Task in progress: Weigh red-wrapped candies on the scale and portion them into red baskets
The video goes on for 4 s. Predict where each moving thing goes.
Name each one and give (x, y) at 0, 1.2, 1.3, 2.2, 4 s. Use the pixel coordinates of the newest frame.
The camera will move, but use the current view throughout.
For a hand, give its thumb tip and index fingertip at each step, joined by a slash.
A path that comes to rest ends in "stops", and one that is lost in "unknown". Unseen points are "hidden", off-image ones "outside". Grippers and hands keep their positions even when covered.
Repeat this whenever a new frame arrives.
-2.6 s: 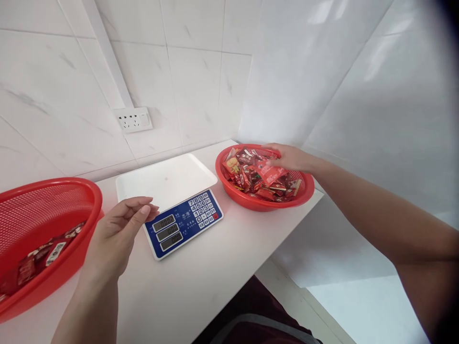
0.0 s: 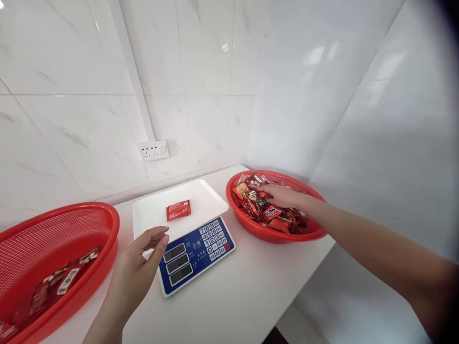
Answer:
small orange-red candy packet: hidden (214, 193) (193, 201) (176, 230) (176, 230)
dark red candy packet with white print: hidden (224, 201) (205, 208) (190, 216) (190, 216)
left hand: (169, 238)/(167, 232) (162, 236)/(162, 230) (159, 236)/(159, 229) (162, 236)/(158, 230) (164, 236)/(160, 230)
right hand: (265, 198)/(254, 191) (223, 192)/(222, 193) (203, 199)/(201, 200) (277, 201)/(272, 189) unknown

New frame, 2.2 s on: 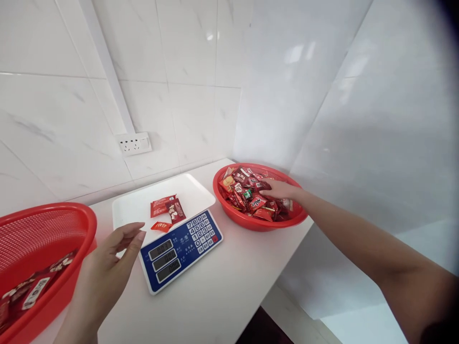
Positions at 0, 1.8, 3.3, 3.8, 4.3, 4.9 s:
left hand: (144, 234)/(141, 227) (148, 233)/(144, 228) (142, 232)/(137, 226) (144, 233)/(140, 227) (148, 233)/(144, 228) (168, 238)/(168, 231)

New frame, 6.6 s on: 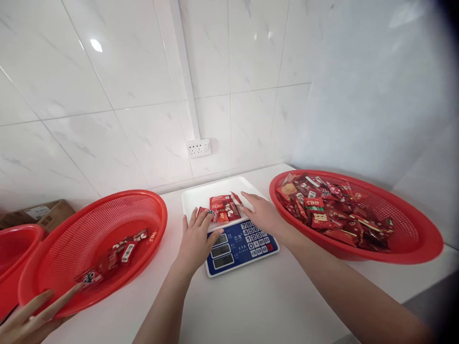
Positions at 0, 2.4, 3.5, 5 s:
red and tan candy packet: (237, 200) (251, 202) stops
left hand: (220, 229)/(216, 216) (186, 209)/(178, 199) (177, 210)/(175, 201) (179, 231)/(175, 220)
right hand: (242, 204)/(240, 192) (318, 201)/(312, 194) (225, 209)/(222, 205) (273, 285)/(274, 297)

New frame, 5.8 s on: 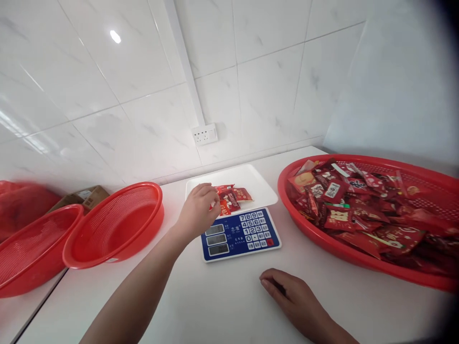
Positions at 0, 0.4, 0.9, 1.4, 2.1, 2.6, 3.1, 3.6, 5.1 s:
dark red candy packet with white print: (230, 202) (230, 202) (230, 202) (230, 202) (230, 202) (230, 202) (215, 204) (209, 195) (147, 229)
red candy packet with black and white logo: (202, 206) (202, 206) (212, 205) (175, 216) (132, 230) stops
left hand: (217, 202)/(220, 205) (273, 181)/(278, 170) (207, 202)/(211, 198) (238, 199)/(234, 185) (169, 201)/(163, 190) (174, 211)/(166, 202) (227, 205)/(219, 188) (217, 197)/(212, 184) (251, 199)/(243, 189)

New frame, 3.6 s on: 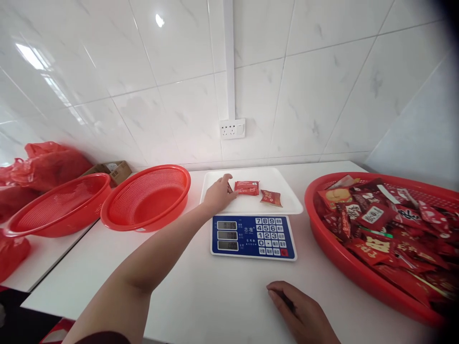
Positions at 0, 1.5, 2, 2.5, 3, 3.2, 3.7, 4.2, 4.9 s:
red rectangular candy packet: (247, 187) (250, 191) (211, 178) (182, 190) (158, 200) stops
dark red candy packet with white print: (229, 189) (162, 208) stops
red and tan candy packet: (271, 198) (267, 198) (229, 198) (198, 199) (174, 199) stops
left hand: (236, 192)/(233, 179) (273, 202)/(264, 190) (226, 182)/(236, 173) (187, 191)/(183, 177) (241, 293)/(249, 269) (237, 279)/(244, 259) (240, 281)/(249, 264) (263, 264)/(269, 255) (375, 228)/(382, 221)
right hand: (271, 291)/(267, 295) (270, 291)/(267, 295) (270, 290)/(267, 295) (271, 285)/(267, 293) (401, 329)/(383, 286) (446, 288)/(442, 254) (355, 249)/(338, 221) outside/(427, 203) outside

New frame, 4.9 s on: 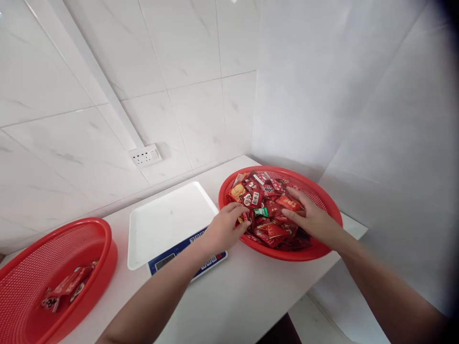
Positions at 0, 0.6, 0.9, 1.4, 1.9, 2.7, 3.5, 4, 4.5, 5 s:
red and yellow snack packet: (238, 192) (238, 191) (238, 191) (238, 190) (182, 199) (167, 226) stops
dark red candy packet with white pictures: hidden hidden hidden hidden hidden hidden hidden (253, 197) (187, 230) (182, 230)
red candy packet with white label: (255, 199) (255, 199) (255, 199) hidden hidden hidden hidden (262, 218) (208, 266) (220, 314)
left hand: (248, 221)/(252, 212) (238, 194)/(244, 176) (251, 209)/(248, 201) (236, 202)/(241, 182) (180, 201)/(172, 187) (158, 264)/(149, 239) (132, 311)/(125, 279) (145, 297)/(144, 272) (174, 282)/(177, 258) (171, 323)/(177, 295)
right hand: (281, 207)/(283, 187) (304, 210)/(297, 200) (307, 209)/(298, 199) (305, 209)/(296, 201) (289, 215)/(291, 198) (252, 203)/(254, 192) unknown

